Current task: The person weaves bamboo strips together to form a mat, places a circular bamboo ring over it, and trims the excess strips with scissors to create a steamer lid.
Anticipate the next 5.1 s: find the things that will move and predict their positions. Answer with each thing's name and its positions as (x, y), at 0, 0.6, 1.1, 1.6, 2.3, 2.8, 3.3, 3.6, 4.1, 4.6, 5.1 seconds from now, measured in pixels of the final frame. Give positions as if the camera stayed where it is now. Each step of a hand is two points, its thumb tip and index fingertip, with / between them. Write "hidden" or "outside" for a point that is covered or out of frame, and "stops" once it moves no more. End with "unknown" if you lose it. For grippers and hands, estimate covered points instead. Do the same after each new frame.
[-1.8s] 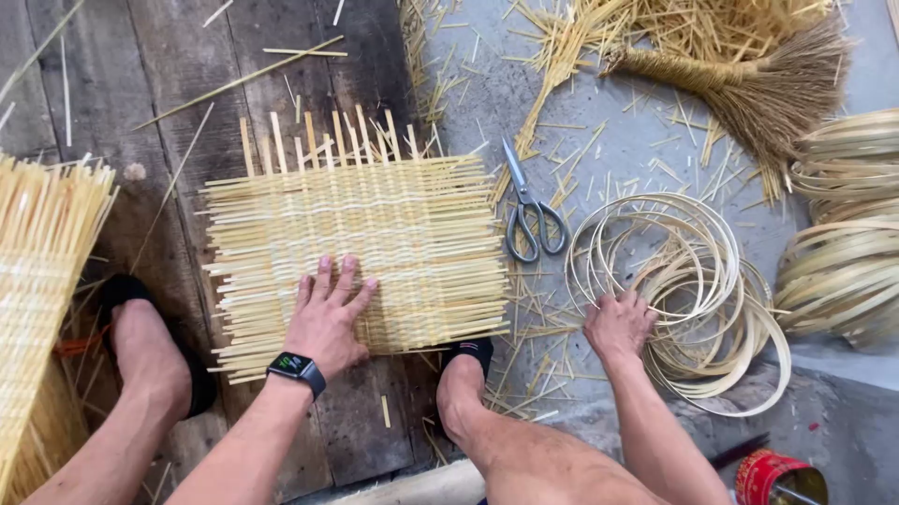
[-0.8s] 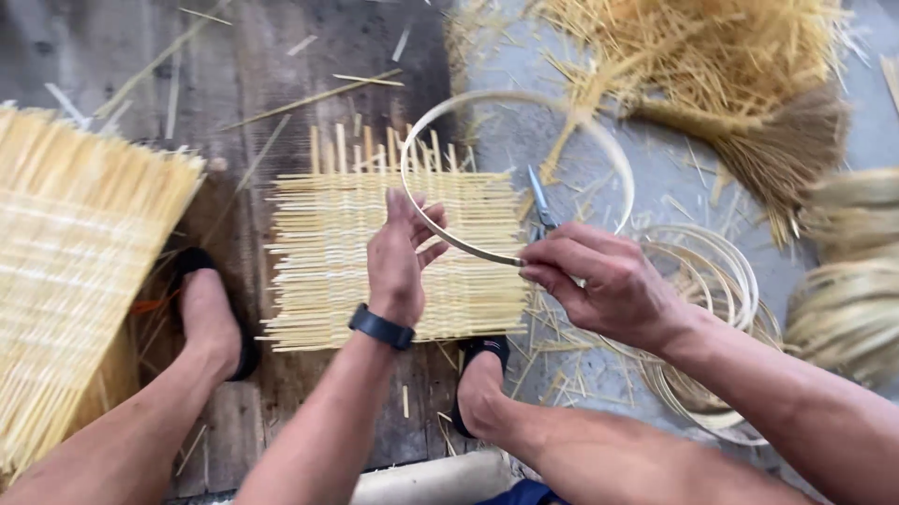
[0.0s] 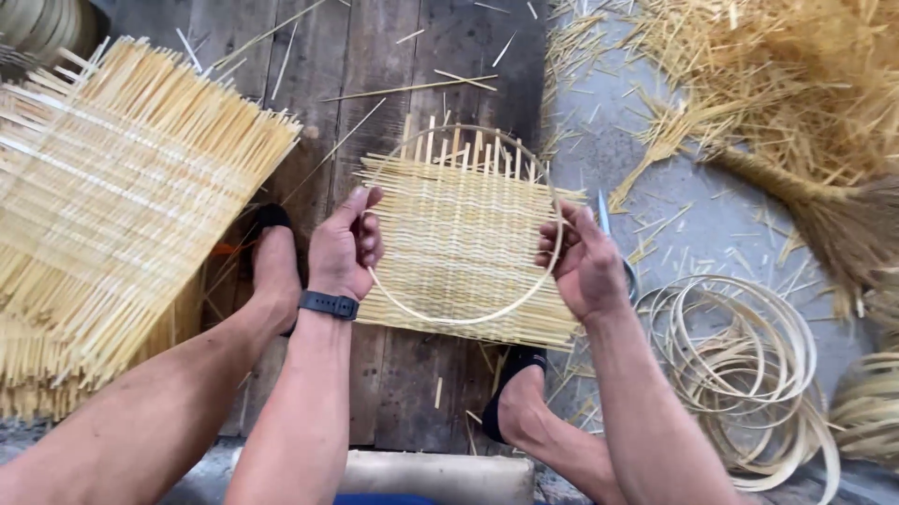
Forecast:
woven bamboo mat: (461, 245) (461, 245) (461, 245) (461, 245) (461, 245) (461, 245) (461, 245) (434, 214) (442, 214) (433, 230) (420, 252)
bamboo ring: (461, 224) (446, 208) (438, 220) (431, 245) (440, 242) (432, 236) (430, 243) (434, 226) (441, 226) (432, 243) (420, 264)
left hand: (358, 191)/(378, 196) (342, 207)/(363, 219) (331, 207)/(339, 192) (359, 234)/(352, 233) (369, 233)/(360, 224) (361, 233)/(355, 223) (359, 234)/(350, 226) (433, 161)/(433, 149) (434, 152)/(432, 149) (434, 169)/(440, 171) (431, 178)/(411, 197)
right hand: (586, 209)/(555, 204) (556, 218)/(524, 216) (533, 229)/(526, 223) (501, 247)/(507, 230) (507, 245)/(518, 238) (502, 237)/(507, 230) (499, 236)/(507, 230) (387, 300)/(401, 228) (393, 297)/(401, 236) (426, 231)/(429, 206) (441, 183)/(441, 191)

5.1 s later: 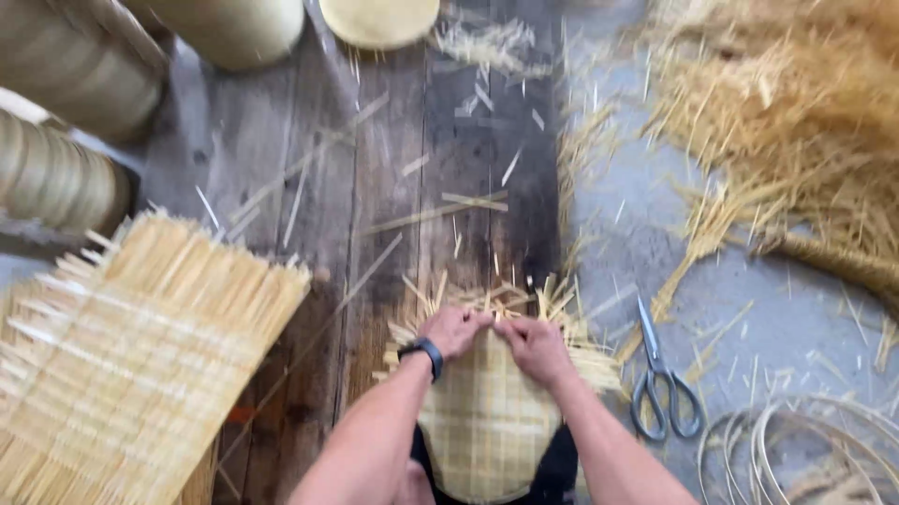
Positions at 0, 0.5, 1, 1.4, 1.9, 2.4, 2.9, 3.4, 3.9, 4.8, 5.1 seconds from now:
woven bamboo mat: (487, 400) (487, 402) (479, 395) (534, 373) (493, 351) (483, 365) (491, 343) (494, 350) (494, 347) (499, 364) (492, 361)
bamboo ring: (489, 411) (487, 409) (479, 400) (533, 378) (491, 359) (479, 372) (488, 350) (493, 354) (498, 355) (501, 369) (495, 367)
metal scissors: (659, 373) (659, 373) (659, 373) (659, 373) (654, 326) (628, 366) (602, 449) (598, 379) (566, 336) (575, 336) (580, 345)
round wooden mold with handle: hidden hidden hidden (550, 451) (550, 451) (525, 364) (534, 347) (549, 360) (562, 360) (571, 376) (563, 371)
left hand: (491, 313)/(473, 331) (483, 312)/(472, 330) (437, 313)/(430, 334) (536, 385)/(492, 361) (475, 404)/(480, 397) (502, 413)/(498, 337) (531, 357)/(480, 310) (537, 361)/(483, 312) (531, 370)/(495, 319) (514, 417)/(523, 349) (519, 391)/(463, 321)
right hand: (501, 320)/(502, 325) (535, 325)/(534, 342) (537, 323)/(532, 340) (776, 352)/(782, 355) (628, 378)/(639, 369) (620, 396)/(632, 396) (586, 469)/(612, 451) (587, 389)/(617, 386) (579, 349)/(605, 341) (599, 346)/(603, 338) (589, 360)/(613, 342)

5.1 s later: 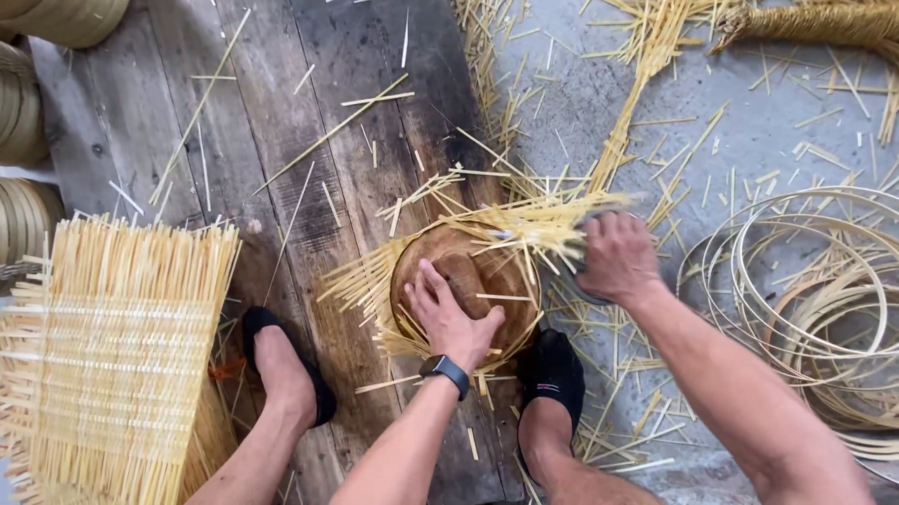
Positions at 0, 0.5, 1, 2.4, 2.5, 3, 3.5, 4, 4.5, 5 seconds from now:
woven bamboo mat: (461, 290) (459, 295) (459, 301) (456, 302) (452, 295) (453, 297) (457, 304) (457, 308) (455, 313) (465, 313)
bamboo ring: (465, 296) (465, 299) (462, 306) (456, 305) (452, 298) (453, 298) (457, 304) (457, 308) (455, 313) (465, 313)
metal scissors: (555, 247) (528, 241) (543, 251) (545, 254) (561, 255) (563, 258) (555, 255) (538, 252) (640, 218) (639, 254)
round wooden mold with handle: (465, 295) (467, 301) (466, 307) (459, 305) (456, 297) (459, 297) (461, 304) (459, 311) (458, 315) (471, 308)
left hand: (499, 311)/(418, 260) (488, 331)/(434, 251) (464, 344)/(457, 255) (489, 328)/(451, 262) (491, 310)/(407, 260) (483, 301)/(402, 267) (483, 324)/(422, 261) (473, 337)/(448, 260) (462, 344)/(462, 272) (456, 235)/(439, 219)
right hand: (573, 259)/(594, 232) (569, 249)/(584, 242) (554, 251)/(559, 245) (579, 252)/(589, 244) (585, 256)/(597, 252) (588, 262)/(596, 254) (582, 262)/(593, 249) (568, 254)/(577, 242) (634, 253)/(654, 247) (536, 300)/(544, 283)

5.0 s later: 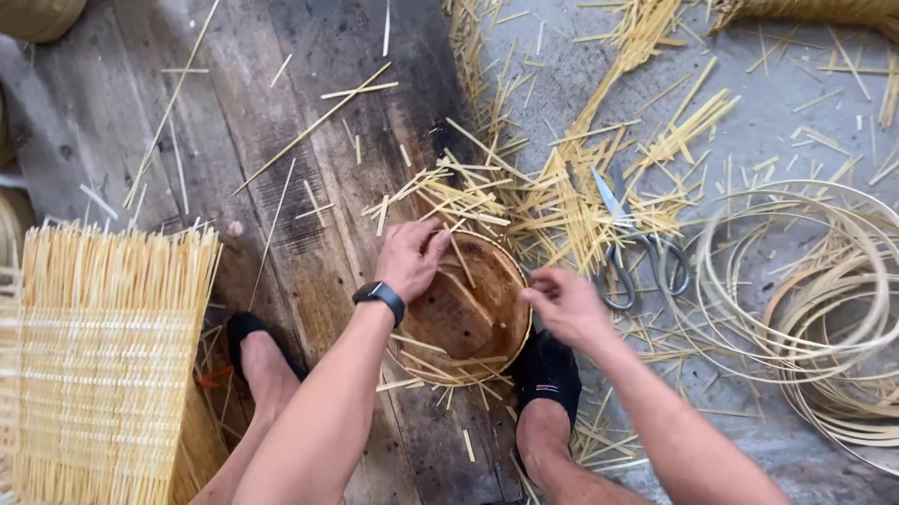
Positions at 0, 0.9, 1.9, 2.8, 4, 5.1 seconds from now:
woven bamboo mat: (452, 307) (448, 308) (454, 285) (426, 340) (344, 75) hidden
bamboo ring: (452, 307) (448, 308) (454, 285) (429, 343) (344, 75) hidden
round wooden mold with handle: (454, 307) (448, 307) (454, 285) (443, 341) (592, 336) (449, 289)
left hand: (442, 229)/(425, 212) (373, 295)/(370, 292) (431, 350)/(434, 344) (390, 322)/(399, 302) (356, 193)/(363, 194) (225, 384)/(177, 371)
right hand: (525, 293)/(533, 276) (512, 304)/(526, 289) (514, 315)/(515, 321) (447, 380)/(476, 306) (591, 373)/(618, 308) (532, 316)/(522, 316)

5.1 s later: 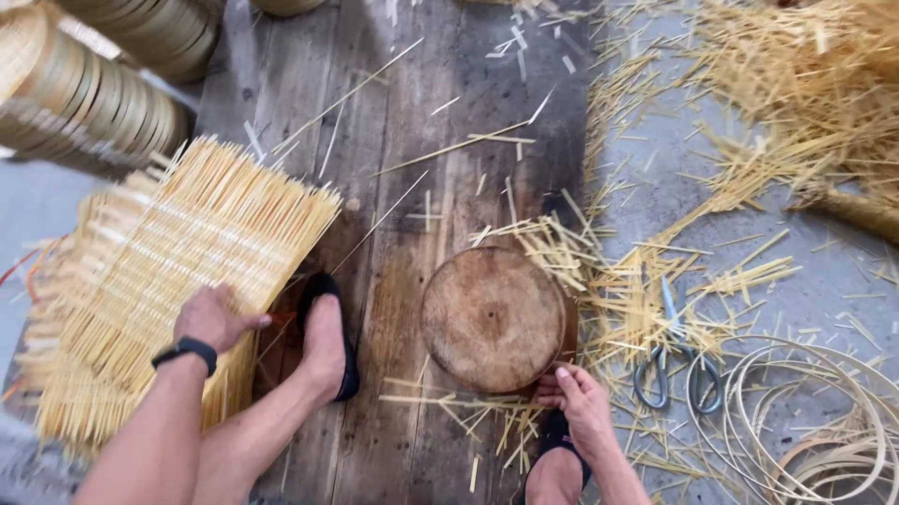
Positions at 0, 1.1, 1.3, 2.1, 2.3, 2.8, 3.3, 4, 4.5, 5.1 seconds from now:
woven bamboo mat with pale stripes: (190, 267) (498, 310) (496, 307) (501, 292) (502, 290) (510, 298) stops
bamboo ring: hidden hidden hidden hidden hidden (844, 431) (723, 280) (554, 318) (507, 305) (504, 305)
left hand: (268, 319)/(227, 289) (460, 342)/(422, 302) (462, 340)/(426, 301) (479, 384)/(513, 323) (473, 389)/(514, 326) (490, 394)/(526, 329) (559, 295)/(588, 300) (436, 269)/(447, 292) (436, 289)/(430, 281) (436, 301)/(430, 292)
right hand: (562, 369)/(550, 367) (606, 367)/(605, 364) (648, 356)/(655, 349) (550, 339)/(568, 314) (556, 340)/(574, 316) (752, 461)/(759, 460) outside/(883, 397) (686, 271)/(676, 304) (587, 317)/(590, 300) (576, 303)/(584, 295)

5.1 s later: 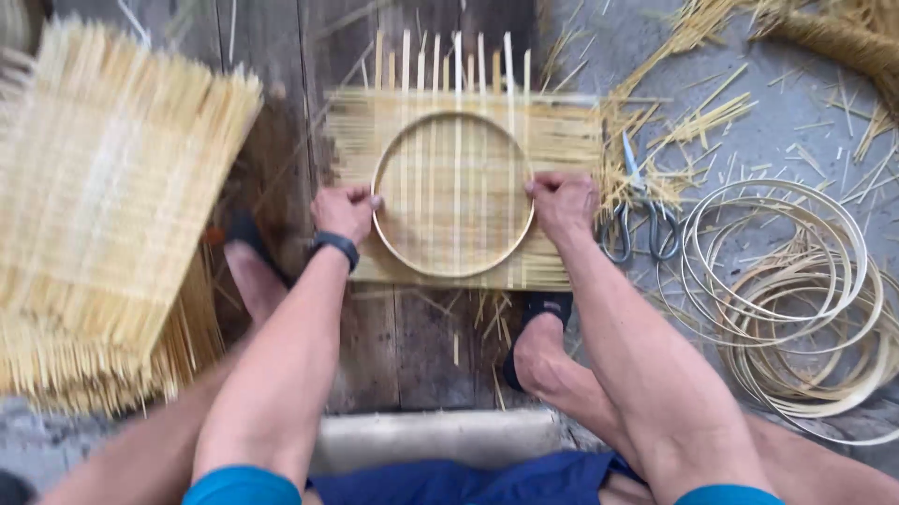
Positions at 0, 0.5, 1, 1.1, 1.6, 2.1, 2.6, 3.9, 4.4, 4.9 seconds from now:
metal scissors: (636, 201) (636, 201) (636, 201) (636, 201) (636, 201) (636, 201) (636, 201) (636, 201) (636, 201) (620, 193)
woven bamboo mat with pale stripes: (458, 187) (458, 187) (458, 187) (458, 187) (455, 172) (466, 169) (457, 168) (440, 190) (519, 113) (493, 164)
bamboo ring: (454, 194) (455, 197) (458, 191) (453, 196) (456, 183) (463, 181) (456, 182) (440, 198) (516, 131) (483, 170)
left hand: (376, 199)/(368, 190) (379, 201)/(370, 200) (381, 192)/(374, 189) (378, 199)/(369, 195) (446, 106)/(451, 95) (451, 98)/(456, 87) (454, 99)/(444, 111) (397, 105)/(380, 148) (519, 162)/(484, 136) (482, 213)/(514, 131)
right hand: (529, 181)/(538, 171) (531, 184)/(542, 174) (537, 184)/(541, 174) (536, 190)/(543, 182) (418, 277)/(422, 201) (423, 255)/(421, 196) (468, 101)/(468, 82) (495, 119)/(495, 139) (733, 215)/(733, 227) (596, 228)/(639, 209)

